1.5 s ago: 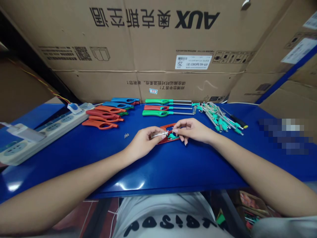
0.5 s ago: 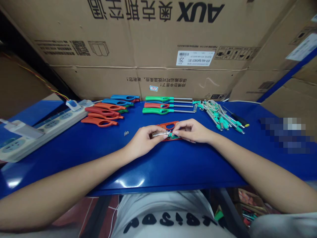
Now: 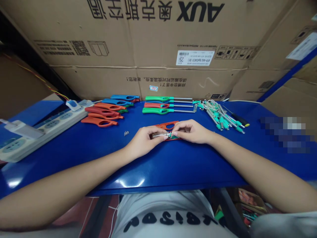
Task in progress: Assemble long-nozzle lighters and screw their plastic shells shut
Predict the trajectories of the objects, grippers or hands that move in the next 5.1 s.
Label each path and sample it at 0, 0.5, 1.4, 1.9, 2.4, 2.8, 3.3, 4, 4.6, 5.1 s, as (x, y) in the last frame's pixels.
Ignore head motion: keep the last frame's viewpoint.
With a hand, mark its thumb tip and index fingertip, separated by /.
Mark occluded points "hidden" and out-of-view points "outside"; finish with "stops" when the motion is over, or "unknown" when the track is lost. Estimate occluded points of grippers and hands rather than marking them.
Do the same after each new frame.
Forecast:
left hand: (169, 137)/(169, 136) (170, 137)/(171, 136) (170, 135)/(171, 134) (170, 135)/(171, 134) (170, 135)/(170, 133) (170, 135)/(170, 133) (170, 135)/(169, 132) (166, 140)/(164, 138) (162, 140)/(163, 140) (162, 140)/(164, 140)
right hand: (172, 135)/(172, 137) (171, 135)/(171, 137) (170, 131)/(171, 135) (169, 131)/(171, 134) (169, 128)/(172, 134) (167, 130)/(170, 134) (167, 127)/(173, 134) (171, 121)/(172, 128) (171, 122)/(172, 130) (169, 132)/(166, 136)

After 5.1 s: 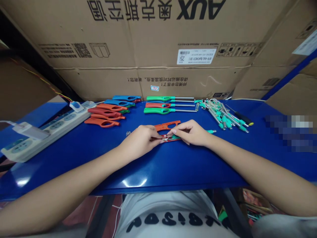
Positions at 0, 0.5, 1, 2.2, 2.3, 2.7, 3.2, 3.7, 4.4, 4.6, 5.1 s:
left hand: (164, 140)/(166, 140) (164, 140)/(165, 140) (164, 141)/(165, 140) (162, 140)/(165, 140) (162, 140)/(165, 140) (162, 140)/(165, 139) (168, 146)/(176, 140) (169, 147)/(176, 140) (165, 141)/(175, 140) stops
right hand: (171, 132)/(168, 136) (172, 139)/(168, 141) (173, 139)/(169, 140) (174, 139)/(173, 138) (174, 139)/(173, 139) (181, 137)/(180, 138) (181, 138)/(179, 140) (182, 137)/(178, 141) (182, 137)/(178, 141) (181, 136)/(178, 141) (182, 134)/(180, 136)

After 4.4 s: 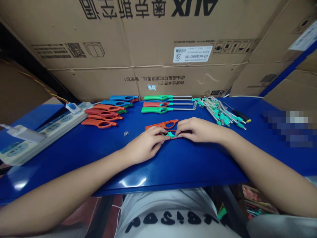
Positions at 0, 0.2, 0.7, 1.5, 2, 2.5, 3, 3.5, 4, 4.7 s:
red long-nozzle lighter body: (171, 136) (171, 136) (171, 136) (170, 137) (170, 137) (169, 137) (167, 137) (168, 133) (169, 125) (166, 130)
red plastic shell cover: (163, 126) (163, 126) (163, 126) (167, 121) (167, 131) (167, 135) (166, 135) (167, 132) (169, 124) (166, 129)
left hand: (163, 141)/(173, 139) (163, 141)/(173, 140) (162, 141)/(172, 140) (160, 132)/(166, 123) (161, 138)/(164, 129) (160, 143)/(161, 137) (156, 142)/(160, 137) (163, 138)/(162, 135) (161, 130)/(160, 129) (164, 137)/(159, 133)
right hand: (180, 136)/(176, 140) (179, 135)/(176, 139) (180, 133)/(178, 135) (179, 120)/(180, 119) (175, 136)/(171, 126) (175, 140)/(171, 132) (176, 138)/(170, 132) (176, 135)/(177, 135) (181, 127)/(180, 126) (178, 132)/(170, 125)

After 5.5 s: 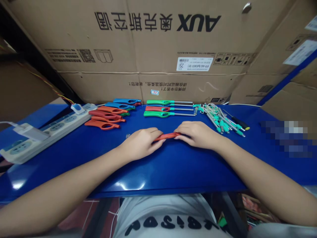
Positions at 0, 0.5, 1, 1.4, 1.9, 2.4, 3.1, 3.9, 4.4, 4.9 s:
red long-nozzle lighter body: (167, 136) (165, 135) (161, 130) (163, 138) (163, 142) (164, 140) (169, 135) (178, 143) (181, 146) (174, 147)
red plastic shell cover: (167, 135) (165, 133) (161, 129) (163, 137) (163, 142) (163, 139) (169, 135) (177, 142) (179, 145) (173, 147)
black and yellow screwdriver: (240, 124) (240, 124) (240, 124) (240, 124) (240, 124) (240, 124) (240, 124) (245, 123) (178, 118) (149, 130)
left hand: (163, 141)/(163, 139) (161, 139)/(161, 136) (156, 134)/(157, 132) (164, 143)/(158, 147) (164, 146)/(155, 151) (164, 143)/(160, 143) (162, 141)/(156, 140) (163, 147)/(167, 140) (168, 151)/(171, 144) (167, 151)/(169, 147)
right hand: (176, 137)/(175, 135) (175, 136)/(173, 127) (189, 125)/(187, 125) (174, 139)/(175, 137) (174, 142)/(173, 141) (175, 140)/(174, 139) (183, 137)/(187, 138) (234, 119)/(244, 117) (180, 118)/(176, 116) (156, 126)/(153, 130)

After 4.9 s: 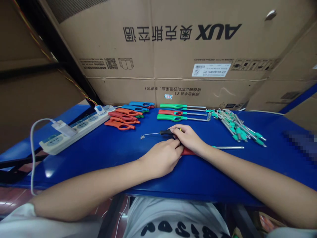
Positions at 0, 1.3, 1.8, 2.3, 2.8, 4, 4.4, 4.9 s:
red long-nozzle lighter body: (188, 151) (198, 150) (198, 150) (198, 150) (200, 150) (195, 150) stops
red plastic shell cover: (188, 151) (197, 150) (197, 150) (197, 150) (199, 149) (194, 149) stops
black and yellow screwdriver: (167, 133) (204, 115) (205, 115) (206, 115) (210, 122) (204, 124) (203, 126) (202, 127)
left hand: (181, 155)/(183, 150) (184, 139)/(182, 134) (182, 136)/(181, 135) (182, 139)/(183, 139) (187, 153)/(187, 154) (186, 159)/(189, 144) (184, 157)/(190, 147) (183, 156)/(190, 148)
right hand: (171, 129)/(167, 132) (210, 100)/(203, 112) (210, 101)/(203, 111) (211, 100)/(204, 111) (196, 123)/(201, 105) (191, 130)/(196, 109) (190, 131)/(194, 111) (189, 134)/(192, 114)

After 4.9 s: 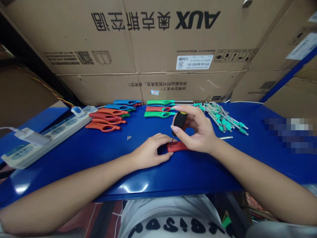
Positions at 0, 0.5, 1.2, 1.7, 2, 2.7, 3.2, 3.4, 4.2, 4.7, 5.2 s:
left hand: (171, 153)/(178, 144) (171, 153)/(177, 146) (170, 153)/(173, 149) stops
right hand: (173, 131)/(173, 110) (171, 134)/(167, 105) (172, 131)/(163, 110) (172, 127)/(169, 109) (178, 121)/(166, 108) (180, 121)/(165, 110) (175, 127)/(167, 113) (178, 123)/(167, 111) (178, 122)/(166, 109) (176, 123)/(166, 111) (171, 130)/(167, 115)

